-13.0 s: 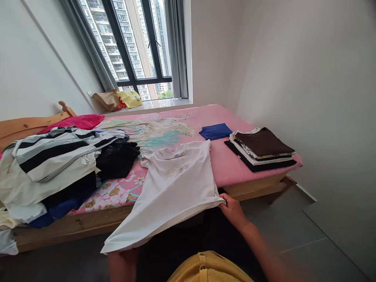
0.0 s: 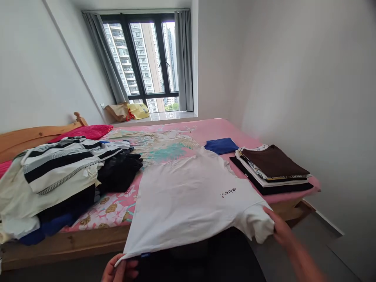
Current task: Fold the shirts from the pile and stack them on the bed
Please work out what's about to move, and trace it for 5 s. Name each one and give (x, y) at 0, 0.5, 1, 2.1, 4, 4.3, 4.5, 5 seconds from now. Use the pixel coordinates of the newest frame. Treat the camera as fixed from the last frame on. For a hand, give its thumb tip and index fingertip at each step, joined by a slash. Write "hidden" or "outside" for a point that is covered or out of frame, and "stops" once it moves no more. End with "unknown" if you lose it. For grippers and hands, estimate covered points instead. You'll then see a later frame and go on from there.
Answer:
white printed T-shirt: hidden hidden (185, 163) (185, 169) (186, 180) (188, 179) (188, 180) (185, 182)

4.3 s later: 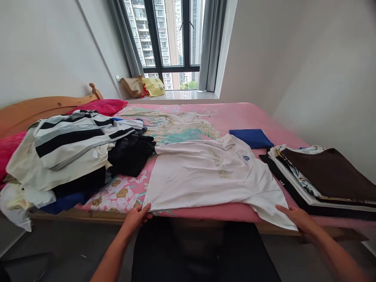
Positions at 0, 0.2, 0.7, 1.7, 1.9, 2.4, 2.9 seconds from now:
white printed T-shirt: (206, 175) (206, 177) (202, 179) (197, 182) (202, 181) (203, 183) (200, 176)
left hand: (151, 203)/(148, 211) (150, 209)/(147, 217) (146, 211)/(143, 214) (153, 186)/(150, 177) (169, 187)/(172, 177) (183, 179)/(185, 170) (171, 156)/(166, 151)
right hand: (275, 205)/(279, 207) (285, 216)/(288, 219) (283, 218)/(282, 219) (256, 183)/(260, 176) (232, 182)/(232, 173) (221, 176)/(221, 168) (219, 150)/(220, 146)

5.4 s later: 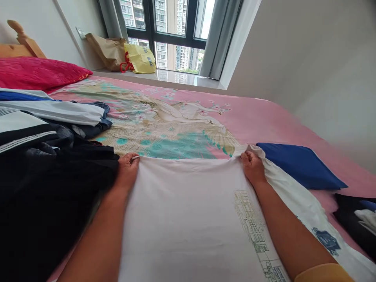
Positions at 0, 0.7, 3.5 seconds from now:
right hand: (243, 154)/(243, 155) (250, 180)/(251, 167) (269, 157)/(268, 162)

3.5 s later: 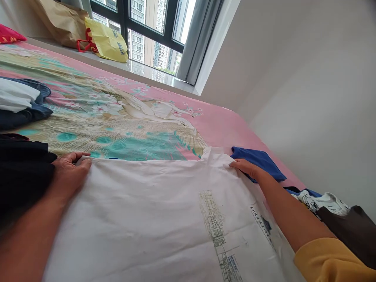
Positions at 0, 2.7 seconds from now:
white printed T-shirt: (167, 227) outside
left hand: (91, 160)/(90, 154) (108, 159)/(93, 149)
right hand: (230, 159)/(229, 164) (302, 264)/(299, 241)

